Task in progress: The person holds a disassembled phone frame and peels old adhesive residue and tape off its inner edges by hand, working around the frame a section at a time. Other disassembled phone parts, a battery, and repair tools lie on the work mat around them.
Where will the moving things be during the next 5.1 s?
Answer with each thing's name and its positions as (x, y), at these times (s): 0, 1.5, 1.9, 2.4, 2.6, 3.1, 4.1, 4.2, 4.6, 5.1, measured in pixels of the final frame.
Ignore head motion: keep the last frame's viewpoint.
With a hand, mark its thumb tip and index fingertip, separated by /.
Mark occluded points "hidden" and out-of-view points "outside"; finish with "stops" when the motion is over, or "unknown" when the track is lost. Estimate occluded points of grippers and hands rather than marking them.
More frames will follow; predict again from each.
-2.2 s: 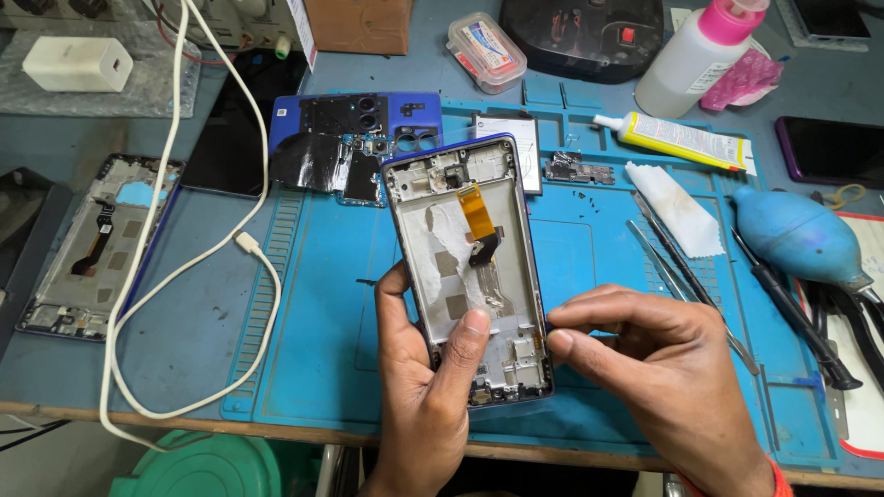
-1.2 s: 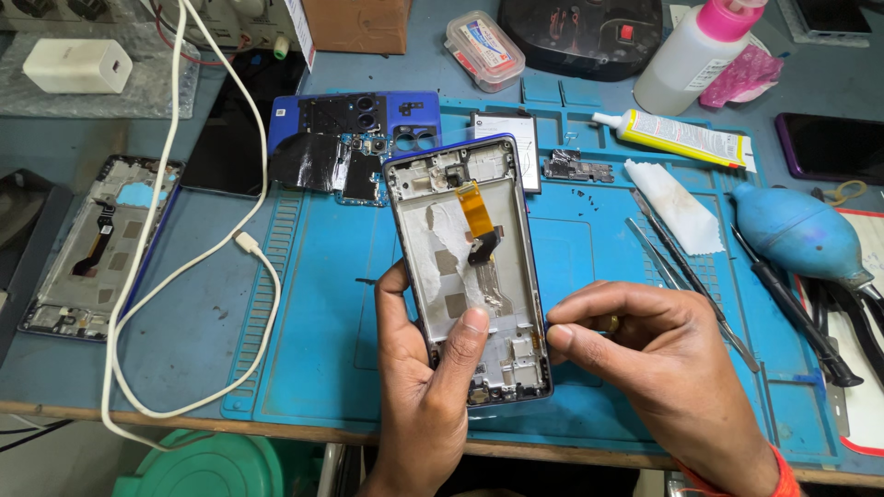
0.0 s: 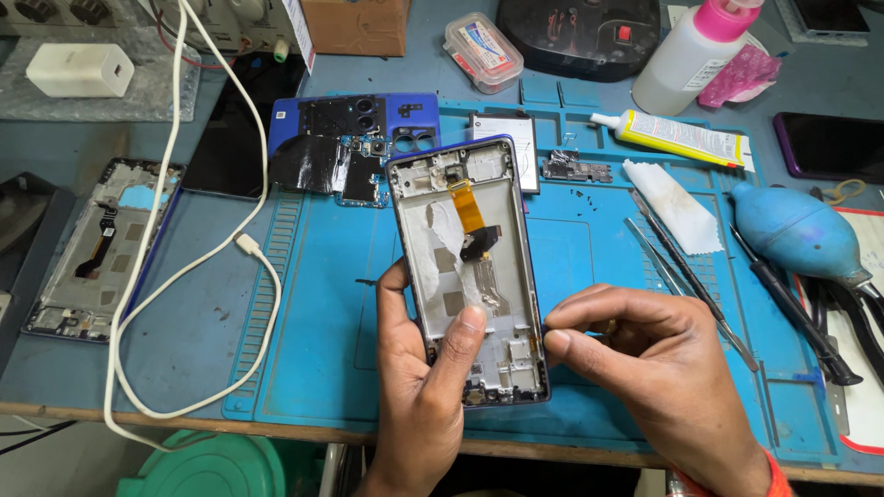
blue-edged phone frame with orange flex cable: (467, 273) (464, 272) (468, 273) (473, 275) (475, 278) (481, 278) (496, 285) stops
left hand: (475, 312)/(441, 247) (466, 305)/(436, 245) (470, 309)/(442, 253) (473, 312)/(448, 251) (476, 313)/(451, 249) (483, 315)/(454, 254) (498, 323)/(470, 255) stops
right hand: (561, 345)/(551, 324) (568, 345)/(566, 317) (562, 346)/(553, 314) (561, 345)/(546, 318) (563, 340)/(546, 322) (566, 342)/(546, 329) (578, 343)/(558, 336) (579, 348)/(554, 337) (570, 348)/(553, 336) (580, 337)/(556, 334)

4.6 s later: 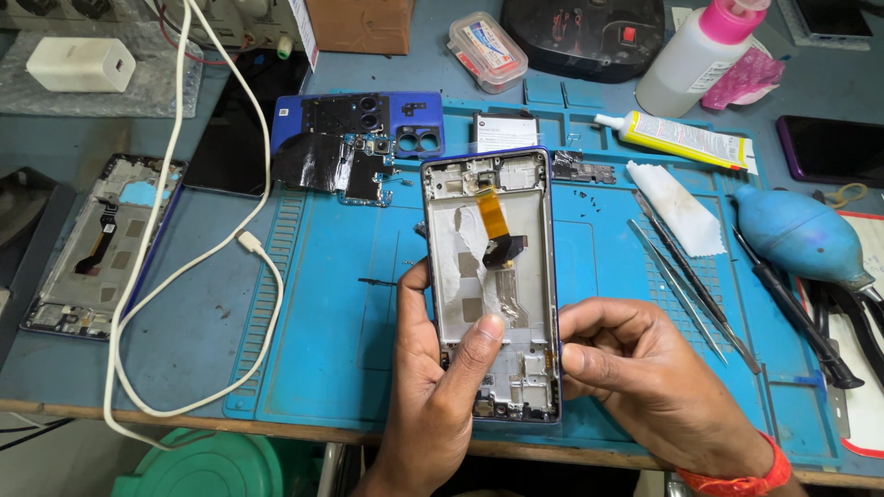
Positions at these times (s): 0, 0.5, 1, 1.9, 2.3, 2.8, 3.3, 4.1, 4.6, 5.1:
blue-edged phone frame with orange flex cable: (492, 283) (494, 283) (493, 283) (458, 322) (458, 325) (461, 323) (457, 323) (461, 329) (460, 327) (472, 311)
left hand: (493, 323)/(466, 258) (497, 323)/(466, 258) (497, 322)/(463, 257) (496, 367)/(533, 309) (499, 367)/(529, 302) (498, 365)/(521, 294) (497, 365)/(517, 304) (507, 379)/(523, 307) (513, 373)/(537, 318) (508, 368)/(518, 312)
right hand: (572, 349)/(554, 336) (581, 338)/(558, 335) (585, 334)/(564, 332) (590, 386)/(591, 347) (594, 389)/(593, 348) (601, 404)/(592, 350) (596, 409)/(587, 352) (604, 418)/(600, 353) (596, 414)/(596, 352) (599, 368)/(596, 356)

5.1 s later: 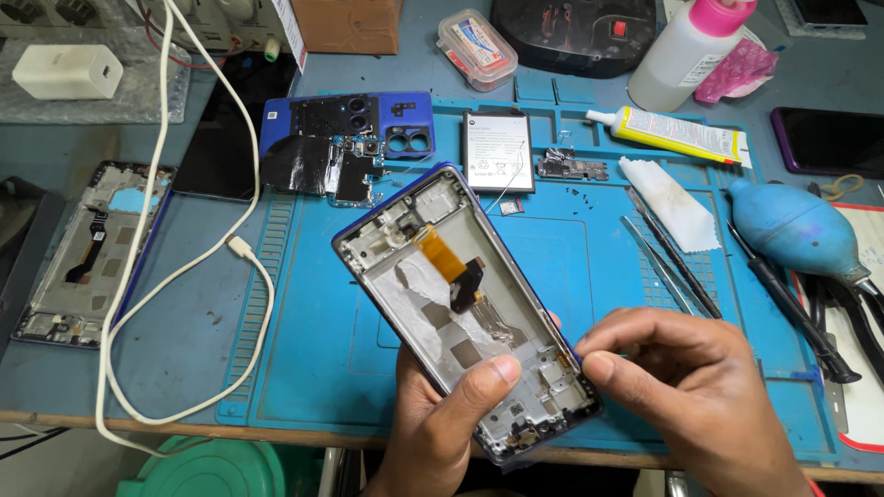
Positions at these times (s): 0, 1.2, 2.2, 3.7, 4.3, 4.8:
blue-edged phone frame with orange flex cable: (466, 312) (475, 310) (476, 325) (481, 330) (489, 330) (474, 328)
tiny blue side-button strip: hidden (579, 336) (581, 378) (566, 368) (554, 402) (563, 415)
left hand: (503, 368)/(513, 312) (501, 360)/(500, 297) (469, 358)/(495, 273) (472, 365)/(470, 250) (487, 365)/(475, 248) (468, 374)/(488, 292)
right hand: (596, 366)/(593, 354) (596, 339)/(583, 346) (603, 384)/(591, 393) (600, 382)/(582, 356) (590, 408)/(590, 390) (582, 412)/(586, 397)

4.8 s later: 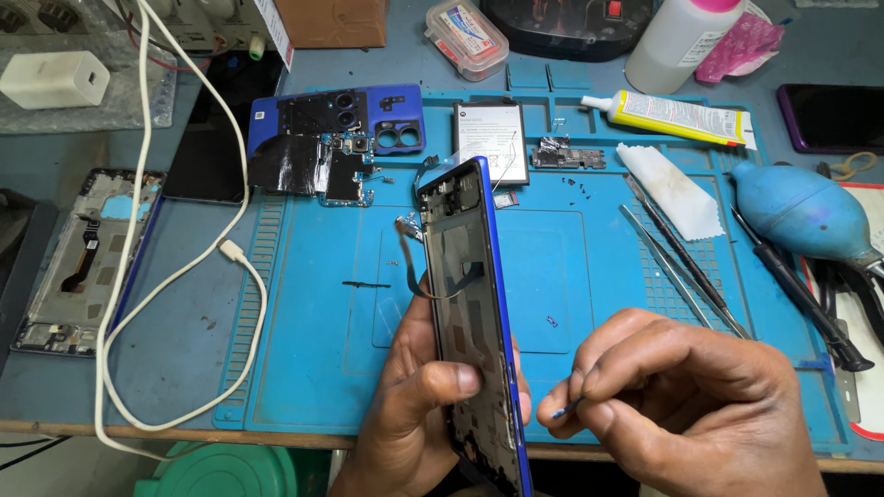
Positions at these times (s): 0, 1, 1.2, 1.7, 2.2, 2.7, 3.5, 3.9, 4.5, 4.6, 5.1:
blue-edged phone frame with orange flex cable: (472, 324) (464, 297) (464, 297) (463, 296) (466, 296) (466, 301) (479, 304) stops
tiny blue side-button strip: (564, 411) (574, 343) (575, 342) (579, 344) hidden hidden hidden hidden (591, 351) (586, 351) (579, 348)
left hand: (467, 372)/(487, 287) (503, 358)/(433, 257) (503, 358)/(436, 257) (500, 357)/(430, 255) (505, 354)/(435, 257) (503, 355)/(429, 259) (501, 351)/(441, 258) (503, 351)/(445, 260) (512, 356)/(445, 258) (511, 358)/(442, 260) (514, 359)/(439, 262)
right hand: (584, 408)/(587, 393) (591, 360)/(599, 344) (596, 353)/(601, 336) (591, 361)/(599, 342) (589, 360)/(591, 339) (577, 364)/(572, 346) (585, 360)/(573, 339) (586, 362)/(575, 343) (603, 361)/(589, 329) (600, 363)/(587, 339) (597, 367)/(596, 342)

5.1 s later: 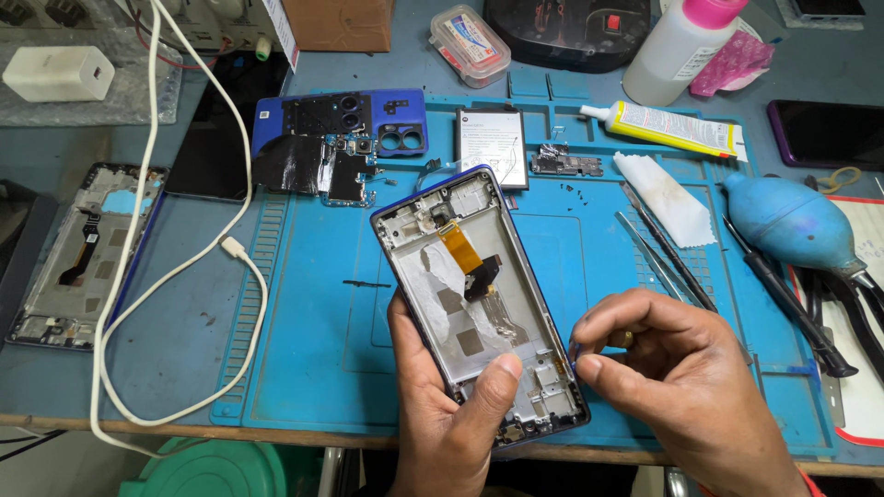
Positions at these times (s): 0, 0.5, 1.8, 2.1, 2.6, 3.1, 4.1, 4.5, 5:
blue-edged phone frame with orange flex cable: (479, 308) (479, 308) (469, 299) (465, 301) (462, 319) (446, 328) (455, 313) (463, 321) (468, 326)
tiny blue side-button strip: (573, 352) hidden hidden hidden hidden hidden hidden (580, 335) (555, 337)
left hand: (511, 360)/(438, 264) (512, 358)/(438, 262) (502, 351)/(429, 260) (507, 352)/(421, 264) (497, 356)/(523, 302) (484, 362)/(518, 307) (500, 364)/(535, 326) (507, 374)/(530, 323) (503, 380)/(505, 318)
right hand: (591, 370)/(590, 346) (583, 368)/(568, 347) (574, 399)/(565, 336) (587, 387)/(586, 344) (597, 388)/(594, 347) (605, 382)/(600, 357) (546, 342)/(560, 334) (590, 341)/(594, 344) (570, 343)/(578, 350)

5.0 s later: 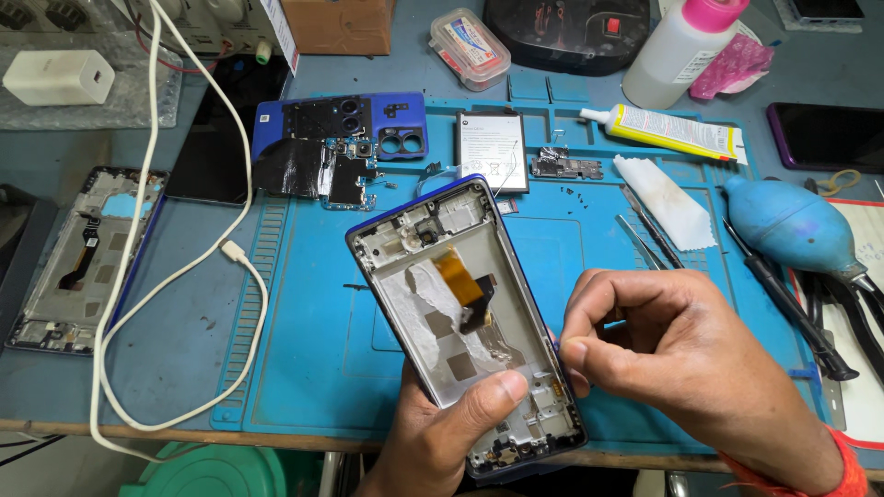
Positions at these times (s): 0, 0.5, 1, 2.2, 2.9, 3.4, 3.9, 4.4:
blue-edged phone frame with orange flex cable: (468, 329) (471, 328) (472, 326) (485, 332) (475, 328) (479, 334) (489, 333) (489, 337)
left hand: (503, 383)/(505, 321) (505, 385)/(519, 331) (499, 378)/(524, 327) (524, 385)/(534, 326) (517, 377)/(521, 328) (518, 386)/(529, 336) (520, 383)/(543, 342) (519, 386)/(542, 345)
right hand: (570, 346)/(578, 353) (571, 350)/(574, 359) (566, 351)/(560, 348) (581, 354)/(588, 357) (571, 336)/(573, 351) (574, 354)/(573, 366) (591, 337)/(569, 358) (572, 349)/(570, 372)

